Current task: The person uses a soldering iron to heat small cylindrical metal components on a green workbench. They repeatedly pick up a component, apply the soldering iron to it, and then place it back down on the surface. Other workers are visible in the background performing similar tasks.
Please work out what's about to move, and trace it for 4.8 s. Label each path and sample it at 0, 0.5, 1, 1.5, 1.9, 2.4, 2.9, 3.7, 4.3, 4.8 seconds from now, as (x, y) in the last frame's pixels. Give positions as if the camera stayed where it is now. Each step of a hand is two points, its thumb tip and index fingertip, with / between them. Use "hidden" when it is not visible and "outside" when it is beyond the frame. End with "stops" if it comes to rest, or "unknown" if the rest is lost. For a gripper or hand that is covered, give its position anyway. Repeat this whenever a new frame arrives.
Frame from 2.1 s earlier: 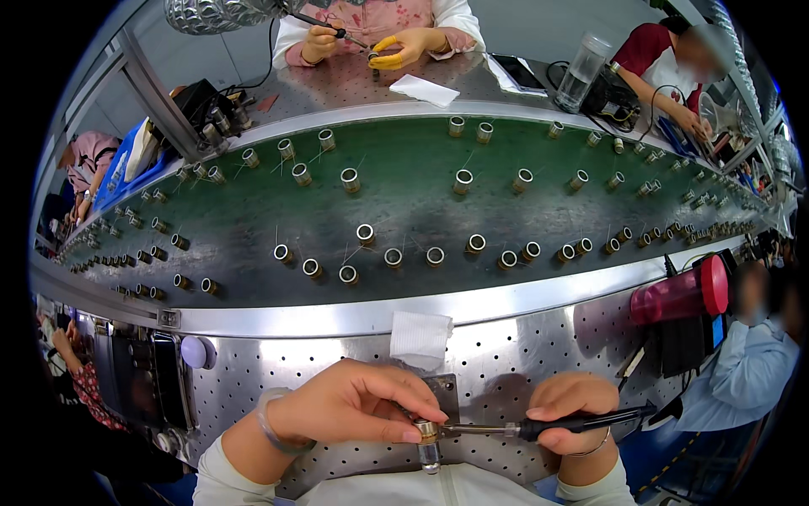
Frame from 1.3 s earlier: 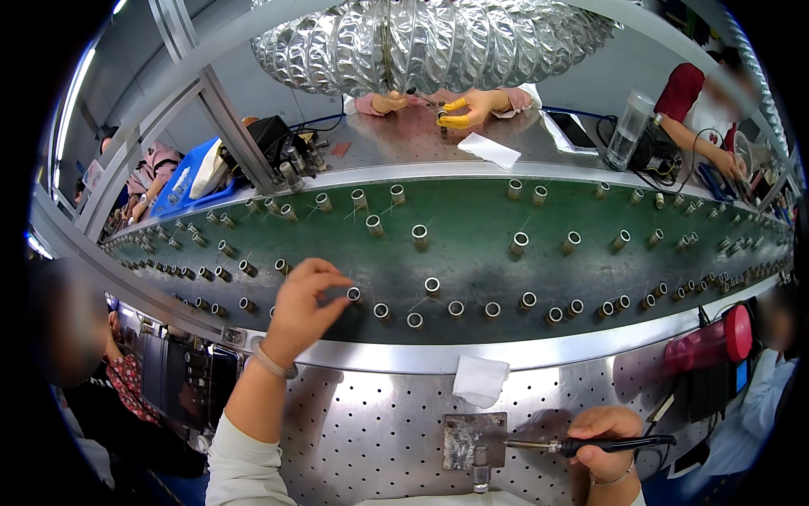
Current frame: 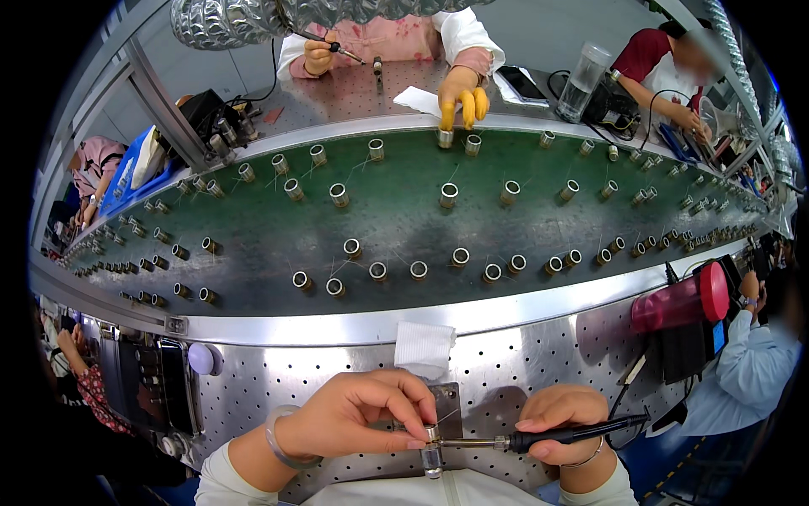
right hand: (524, 451)/(526, 425) (523, 455)/(526, 427) (521, 455)/(525, 427) (523, 454)/(526, 425) (522, 453)/(526, 426) (539, 445)/(541, 420) (530, 448)/(531, 423) (525, 453)/(529, 428) stops

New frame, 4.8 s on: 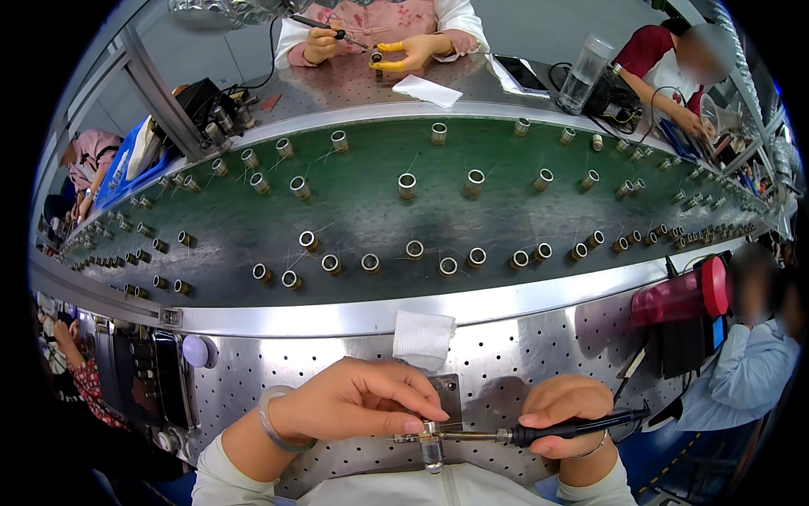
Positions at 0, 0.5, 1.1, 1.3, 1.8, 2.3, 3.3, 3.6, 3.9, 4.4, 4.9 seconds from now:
black-handled soldering iron: (550, 431) (554, 429) (556, 413) (555, 407) (561, 409) (553, 431) (550, 434) (555, 430) (558, 423) (586, 415) (616, 398)
small metal cylinder: (430, 430) (433, 430) (195, 231) (193, 234) (180, 248) stops
small metal cylinder: (308, 240) (308, 240) (308, 240) (308, 240) (378, 320) (428, 432) (429, 431) (427, 429) (427, 430) (448, 335) hidden
left hand: (414, 432)/(442, 413) (413, 439)/(443, 415) (216, 237)/(209, 222) (234, 235)/(224, 218) (360, 327)/(374, 300) (412, 436)/(440, 417) (408, 444)/(414, 437) (396, 437)/(405, 427) (400, 430)/(426, 395) (435, 349)/(453, 327) (513, 349)/(539, 320)
right hand: (525, 448)/(530, 420) (531, 444)/(534, 419) (541, 423)/(541, 402) (540, 416)/(540, 396) (544, 419)/(545, 397) (534, 445)/(534, 419) (529, 449)/(531, 422) (538, 444)/(538, 419) (547, 436)/(545, 410) (570, 423)/(582, 391) (629, 402)/(621, 376)

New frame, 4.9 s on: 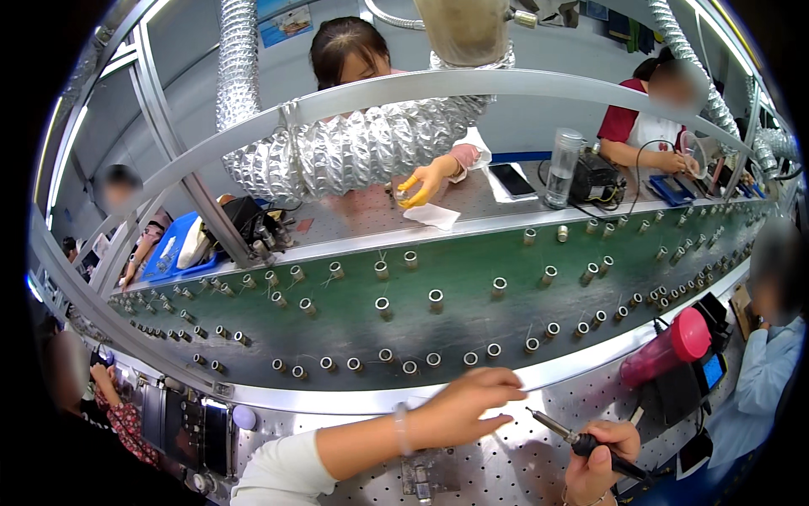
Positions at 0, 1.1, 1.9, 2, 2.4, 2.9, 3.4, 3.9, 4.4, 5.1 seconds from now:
black-handled soldering iron: (590, 449) (537, 473) (528, 481) (528, 481) (526, 481) (534, 477) (528, 480) stops
small metal cylinder: (355, 366) (418, 468) stops
left hand: (505, 420)/(525, 395) (418, 483)/(437, 467) (418, 487)/(421, 479) (418, 487)/(422, 479) (417, 481)/(439, 467) (418, 486)/(442, 465) (416, 481)/(442, 462) (421, 483)/(430, 475) (417, 487)/(423, 479) (416, 481)/(440, 467)
right hand: (599, 450)/(597, 431) (523, 481)/(523, 466) (508, 494)/(512, 472) (508, 494)/(511, 472) (505, 493)/(508, 472) (518, 488)/(519, 469) (512, 489)/(512, 470) (509, 491)/(511, 471) stops

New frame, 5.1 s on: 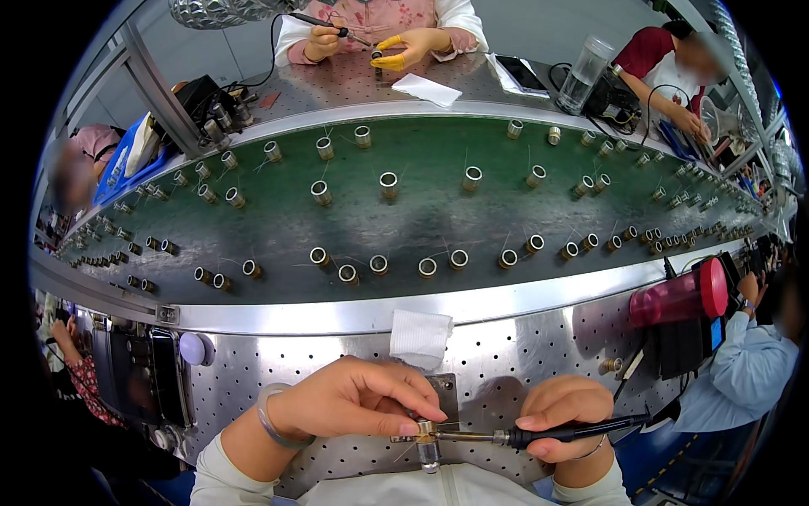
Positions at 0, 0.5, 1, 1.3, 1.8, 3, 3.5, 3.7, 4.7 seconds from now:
black-handled soldering iron: (546, 435) (548, 436) (551, 428) (547, 427) (547, 427) (557, 411) (557, 413) (551, 426) (545, 433)
small metal cylinder: (427, 430) (429, 430) (426, 434) (424, 434) (427, 434) (180, 241) stops
small metal cylinder: (252, 268) (252, 268) (252, 268) (252, 268) (252, 268) (230, 270) (424, 433) stops
left hand: (408, 434)/(439, 414) (413, 443)/(443, 415) (415, 437)/(448, 414) (411, 435)/(442, 413) (411, 436)/(442, 414) (237, 279)/(234, 259) (407, 425)/(437, 409) (415, 431)/(445, 414) (406, 441)/(421, 433)
right hand: (521, 450)/(527, 423) (524, 448)/(528, 423) (533, 440)/(535, 417) (525, 441)/(526, 416) (525, 441)/(526, 415) (548, 416)/(547, 394) (543, 421)/(541, 403) (532, 435)/(532, 415) (522, 446)/(526, 420)

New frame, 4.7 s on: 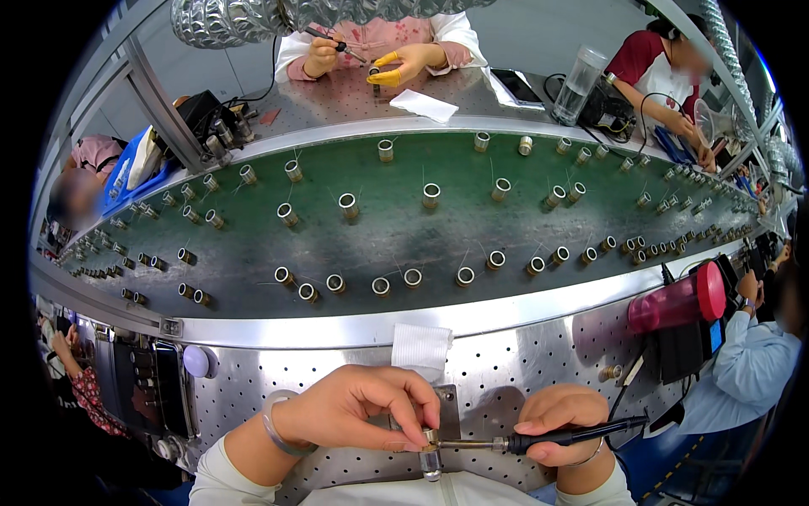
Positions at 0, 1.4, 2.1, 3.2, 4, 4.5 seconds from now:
black-handled soldering iron: (545, 440) (546, 439) (545, 441) (560, 424) (555, 425) (553, 435)
small metal cylinder: (429, 438) (431, 437) (428, 432) (337, 324) (195, 262) (195, 262)
small metal cylinder: (284, 276) (284, 276) (284, 276) (284, 276) (290, 304) (430, 438)
left hand: (408, 451)/(423, 442) (413, 447)/(427, 435) (408, 441)/(434, 422) (335, 338)/(340, 312) (302, 324)/(300, 301) (417, 445)/(450, 424)
right hand: (522, 453)/(526, 428) (525, 452)/(529, 427) (523, 454)/(526, 428) (547, 437)/(548, 414) (538, 436)/(539, 413) (534, 446)/(532, 421)

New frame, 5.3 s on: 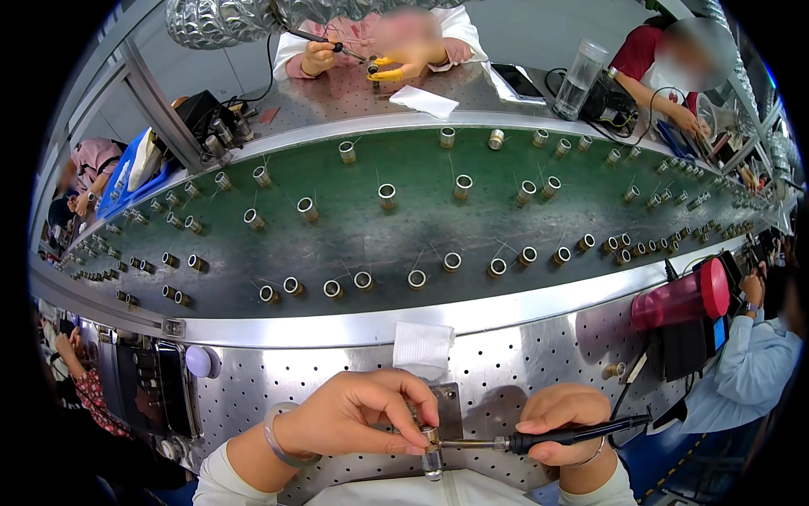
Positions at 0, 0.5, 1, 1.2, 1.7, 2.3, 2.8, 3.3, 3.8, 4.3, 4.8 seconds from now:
black-handled soldering iron: (546, 439) (547, 439) (554, 432) (554, 432) (548, 438) (548, 441) (549, 441) (561, 424) (558, 422) (559, 419) (549, 437)
small metal cylinder: (430, 438) (429, 439) (428, 438) (428, 434) (431, 437) (428, 437) (431, 438) (372, 355) (203, 250) stops
small metal cylinder: (293, 286) (293, 286) (293, 286) (293, 286) (293, 286) (293, 286) (293, 286) (293, 286) (293, 286) (419, 427) (430, 436)
left hand: (412, 452)/(418, 445) (412, 442)/(442, 421) (413, 446)/(444, 417) (407, 440)/(438, 401) (413, 447)/(423, 435) (411, 446)/(433, 429) (415, 447)/(443, 423) (357, 355)/(366, 327) (252, 287)/(243, 266) (406, 430)/(433, 409) (415, 446)/(429, 432)
right hand: (523, 453)/(528, 428) (524, 454)/(528, 428) (535, 446)/(536, 422) (536, 445)/(537, 422) (527, 452)/(530, 427) (524, 455)/(528, 430) (523, 455)/(528, 431) (549, 437)/(548, 412) (541, 435)/(542, 411) (543, 432)/(542, 408) (527, 451)/(528, 424)

